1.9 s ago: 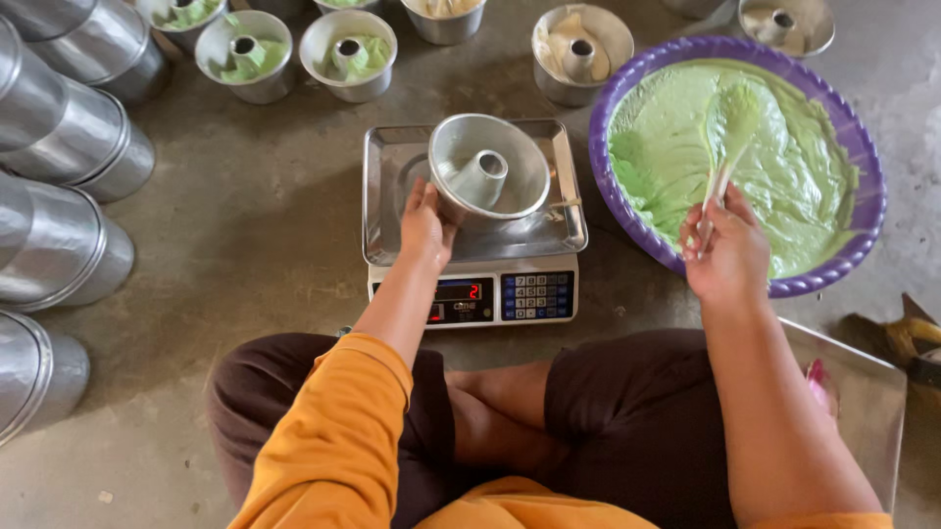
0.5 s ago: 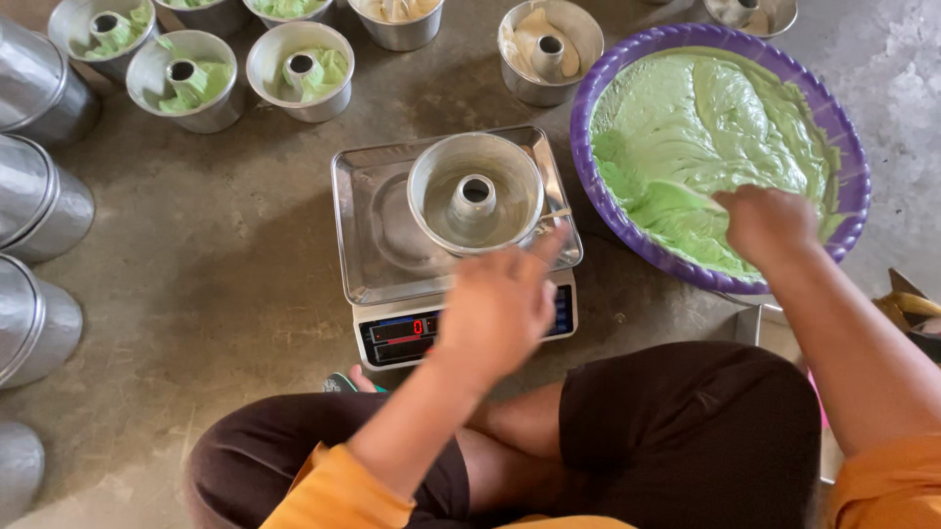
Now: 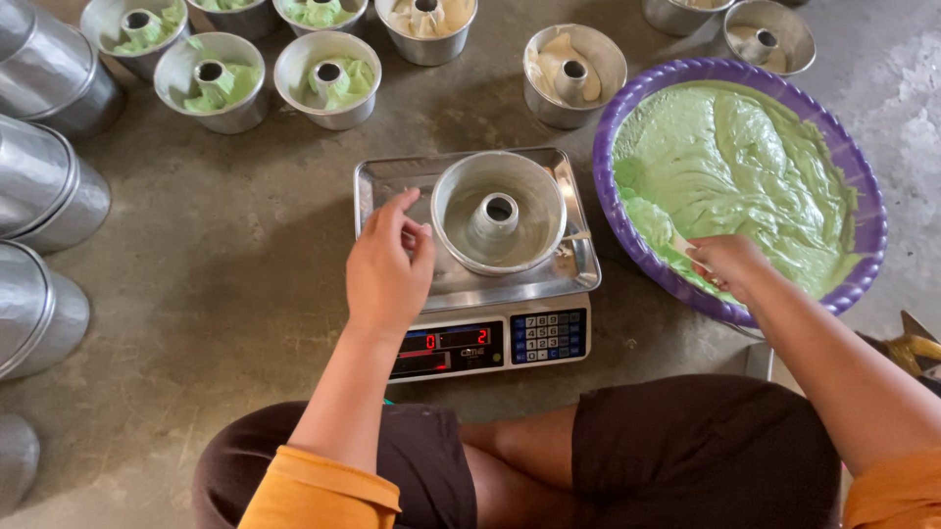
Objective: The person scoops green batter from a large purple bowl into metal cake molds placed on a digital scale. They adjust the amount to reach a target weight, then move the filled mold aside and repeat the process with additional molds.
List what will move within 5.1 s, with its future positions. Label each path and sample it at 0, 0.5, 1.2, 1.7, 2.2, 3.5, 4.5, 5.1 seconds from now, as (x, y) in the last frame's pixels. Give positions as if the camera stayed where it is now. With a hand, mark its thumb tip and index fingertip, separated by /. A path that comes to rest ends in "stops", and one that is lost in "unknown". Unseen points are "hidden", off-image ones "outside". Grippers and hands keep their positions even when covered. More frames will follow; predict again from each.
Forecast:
white plastic spatula: (665, 235) (681, 146) (496, 242) (501, 244) (557, 186) (649, 192) (493, 246) (518, 213)
left hand: (425, 230)/(414, 194) (428, 223)/(418, 200) (434, 221)/(430, 224) (440, 231)/(443, 240) (447, 238)/(456, 246) (419, 219)/(422, 228) (440, 244)/(441, 247) (435, 230)/(439, 242)
right hand: (687, 251)/(679, 243) (715, 188)/(711, 172) (562, 260)/(542, 243) (564, 264)/(548, 253) (605, 235)/(586, 229) (669, 217)/(661, 211) (554, 266)/(534, 254) (557, 253)/(551, 249)

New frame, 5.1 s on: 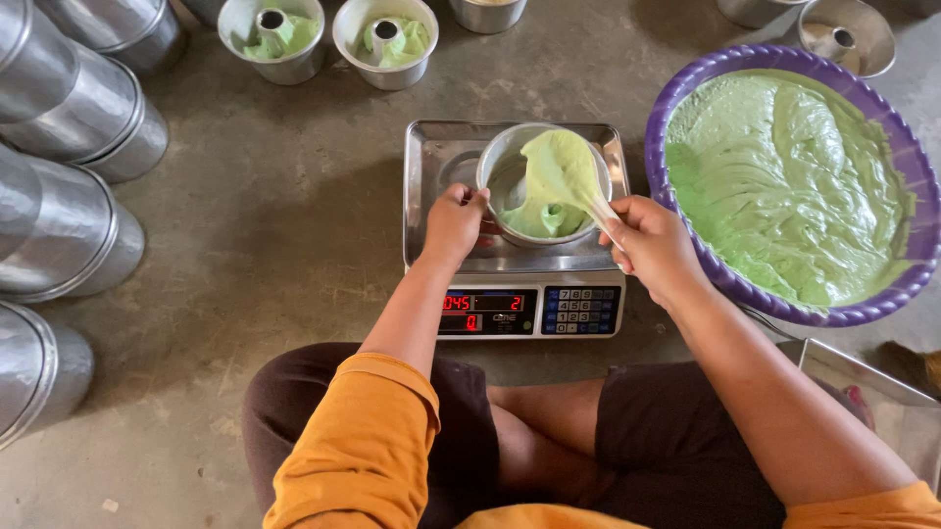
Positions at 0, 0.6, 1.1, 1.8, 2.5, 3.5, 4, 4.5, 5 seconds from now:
white plastic spatula: (573, 179) (752, 204) (764, 248) (735, 170) (543, 209) (840, 115) (806, 286) (796, 277) (742, 222)
left hand: (485, 191)/(487, 204) (495, 193)/(487, 196) (470, 187)/(466, 210) (481, 192)/(476, 198) (473, 187)/(473, 198) (437, 172)/(446, 192) (443, 176)/(450, 195) (450, 173)/(455, 186) (454, 172)/(460, 188)
right hand: (608, 222)/(601, 218) (824, 239)/(796, 224) (849, 271)/(817, 254) (768, 210)/(754, 205) (607, 239)/(588, 220) (843, 208)/(846, 185) (850, 322)/(839, 301) (887, 307)/(837, 277) (782, 256)/(772, 240)

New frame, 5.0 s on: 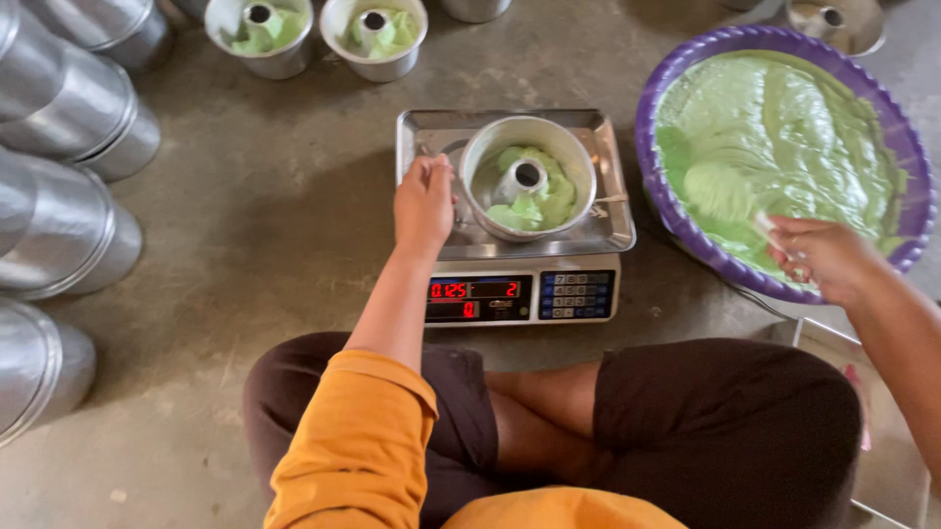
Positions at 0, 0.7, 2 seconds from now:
white plastic spatula: (732, 201) (603, 133) (794, 256)
right hand: (772, 234)/(762, 219) (617, 204)/(611, 175) (844, 300)/(843, 300)

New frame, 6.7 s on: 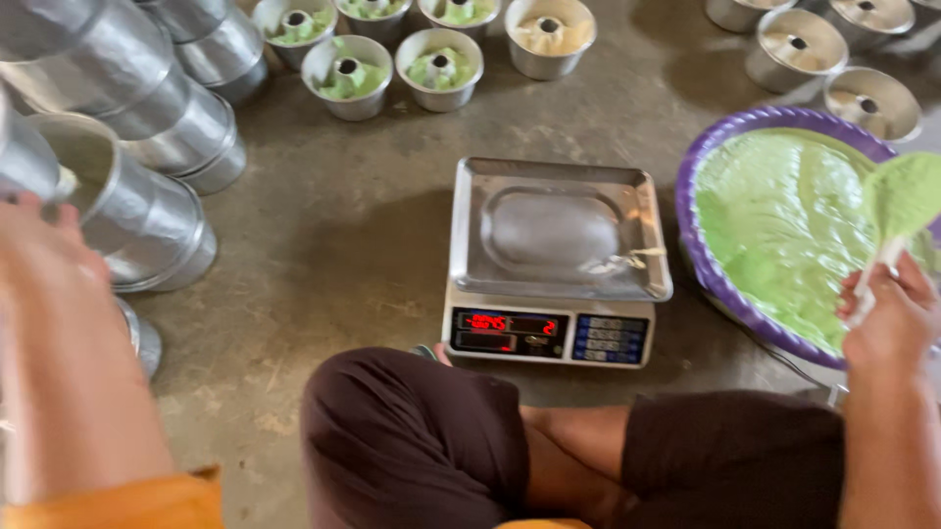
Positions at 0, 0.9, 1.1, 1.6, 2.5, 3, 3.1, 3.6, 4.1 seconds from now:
metal tube cake mold: (24, 153) (564, 214) stops
white plastic spatula: (897, 213) (864, 215) (864, 215) (841, 211) (740, 257) (809, 176) (764, 163) (567, 228) (564, 234)
left hand: outside (559, 276)/(548, 253) (620, 353)/(642, 333) (620, 370)/(640, 343) (516, 220)/(511, 192) (509, 213)/(497, 195) (507, 212)/(496, 194) (503, 214)/(497, 207) (505, 214)/(501, 210)
right hand: (878, 265)/(884, 242) (857, 271)/(857, 244) (856, 267)/(855, 242) (840, 265)/(836, 242) (766, 280)/(759, 271) (835, 224)/(834, 208) (811, 213)/(812, 198) (627, 242)/(604, 226) (620, 255)/(596, 235)

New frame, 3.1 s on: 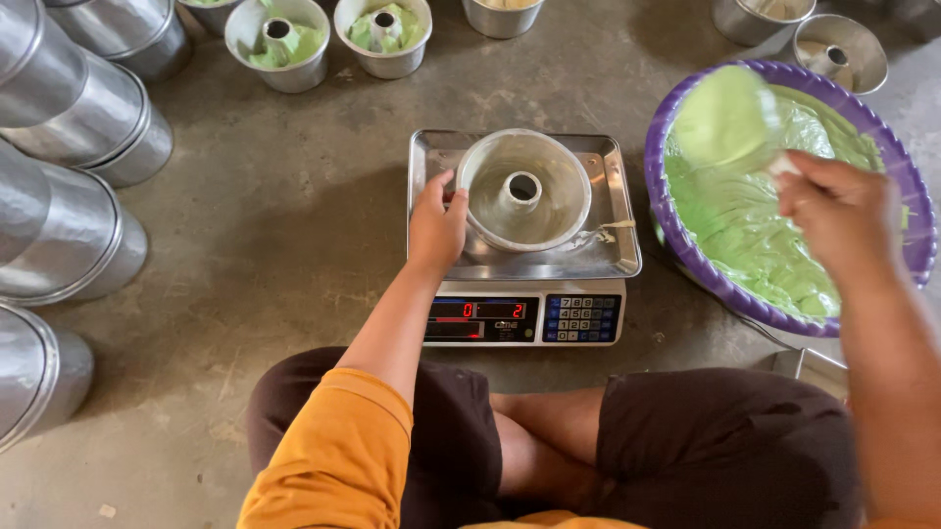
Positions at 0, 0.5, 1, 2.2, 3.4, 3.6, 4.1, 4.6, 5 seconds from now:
white plastic spatula: (735, 125) (524, 209) (522, 216) (742, 208) (672, 135) (533, 198) (515, 214) (525, 219) (581, 175)
left hand: (461, 192)/(450, 172) (458, 194)/(452, 186) (460, 194)/(456, 189) (467, 195)/(465, 208) (446, 182)/(450, 186) (448, 190)/(456, 194) (465, 205)/(467, 205) (471, 205)/(475, 217) (484, 220)/(480, 238)
right hand: (784, 178)/(786, 162) (590, 222)/(564, 206) (584, 237)/(556, 216) (810, 236)/(780, 214) (724, 188)/(722, 165) (597, 231)/(577, 216) (577, 251)/(553, 229) (578, 255)/(562, 233) (619, 232)/(601, 212)

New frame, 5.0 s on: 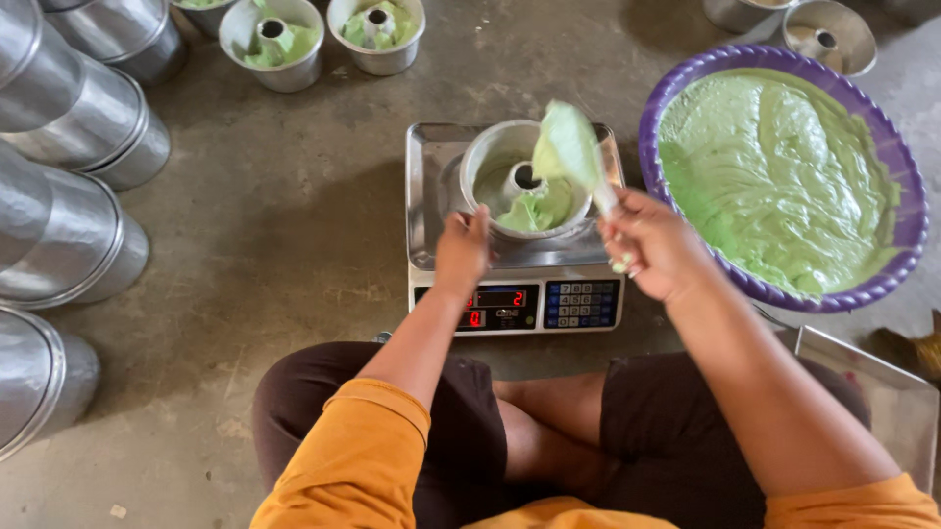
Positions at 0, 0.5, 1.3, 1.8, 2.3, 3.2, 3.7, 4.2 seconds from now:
white plastic spatula: (578, 159) (712, 183) (697, 188) (779, 112) (549, 213) (572, 184) (888, 170) (802, 249)
left hand: (483, 208)/(480, 227) (469, 192)/(473, 199) (451, 178)/(456, 188) (461, 189)/(461, 199) (453, 181)/(461, 192) (456, 179)/(464, 182) (457, 180)/(471, 185) (464, 183)/(470, 186)
right hand: (617, 213)/(599, 195) (760, 207)/(732, 187) (715, 213)/(709, 203) (800, 168)/(792, 152) (607, 230)/(591, 214) (603, 235)/(595, 217) (880, 251)/(868, 261) (843, 271)/(826, 241)

